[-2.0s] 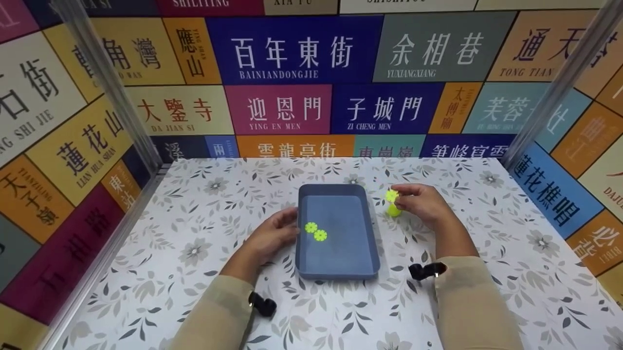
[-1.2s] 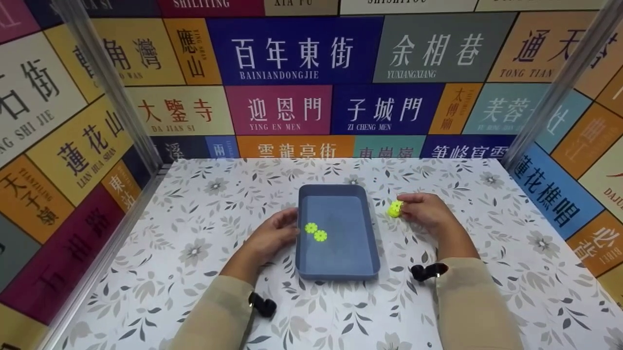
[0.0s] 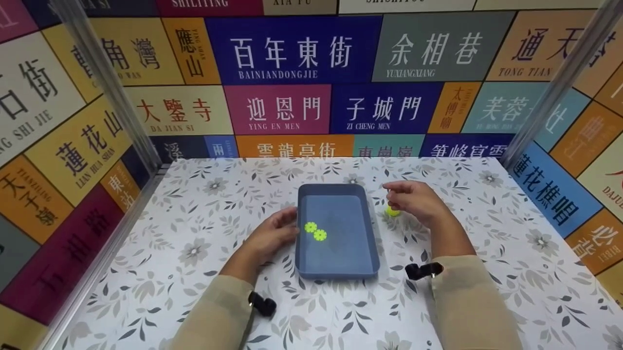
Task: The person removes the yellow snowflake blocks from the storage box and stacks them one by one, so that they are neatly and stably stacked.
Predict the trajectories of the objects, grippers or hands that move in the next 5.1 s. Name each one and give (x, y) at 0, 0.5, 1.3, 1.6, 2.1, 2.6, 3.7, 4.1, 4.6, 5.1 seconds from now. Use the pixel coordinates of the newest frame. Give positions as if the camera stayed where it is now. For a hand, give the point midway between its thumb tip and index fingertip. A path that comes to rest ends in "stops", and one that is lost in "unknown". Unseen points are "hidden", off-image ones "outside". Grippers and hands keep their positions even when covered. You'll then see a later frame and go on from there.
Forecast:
yellow snowflake block: (311, 227) (311, 227) (311, 227) (311, 227) (311, 227) (310, 227) (313, 215) (320, 199) (346, 187) (370, 190)
right hand: (391, 188) (362, 186) (318, 195) (317, 206) (318, 218) (318, 220) (321, 207) (329, 191) (354, 179) (379, 182)

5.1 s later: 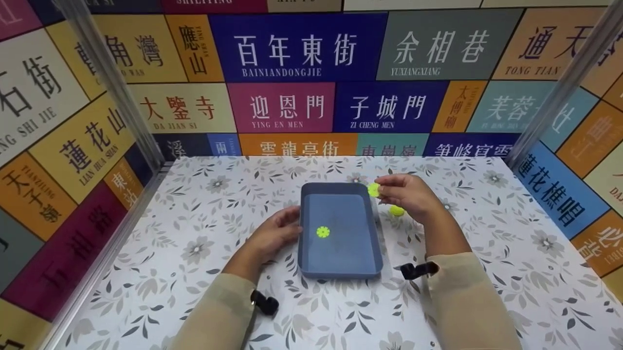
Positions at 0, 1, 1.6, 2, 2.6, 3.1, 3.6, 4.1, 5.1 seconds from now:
yellow snowflake block: (374, 190) (398, 198) (399, 204) stops
right hand: (383, 182) (407, 190) (408, 197) (409, 198) (406, 188) (390, 185) (358, 190) (328, 192) (328, 225)

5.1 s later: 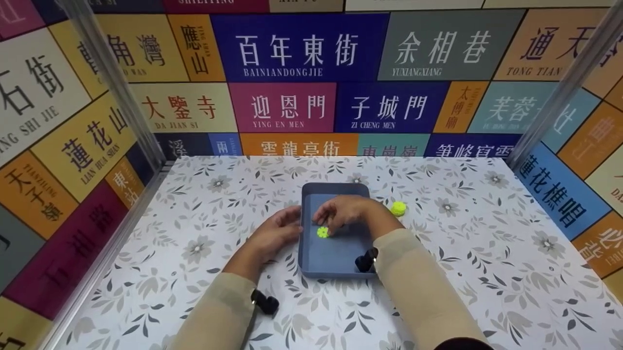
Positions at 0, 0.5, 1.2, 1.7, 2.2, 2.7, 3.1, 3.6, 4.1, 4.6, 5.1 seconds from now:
yellow snowflake block: (323, 231) (322, 228) (322, 221) (330, 198) (349, 192) (377, 190) (390, 193) (398, 197) (401, 202) stops
right hand: (329, 225) (329, 225) (327, 214) (337, 190) (356, 184) (384, 182) (397, 185) (407, 188) (413, 191) stops

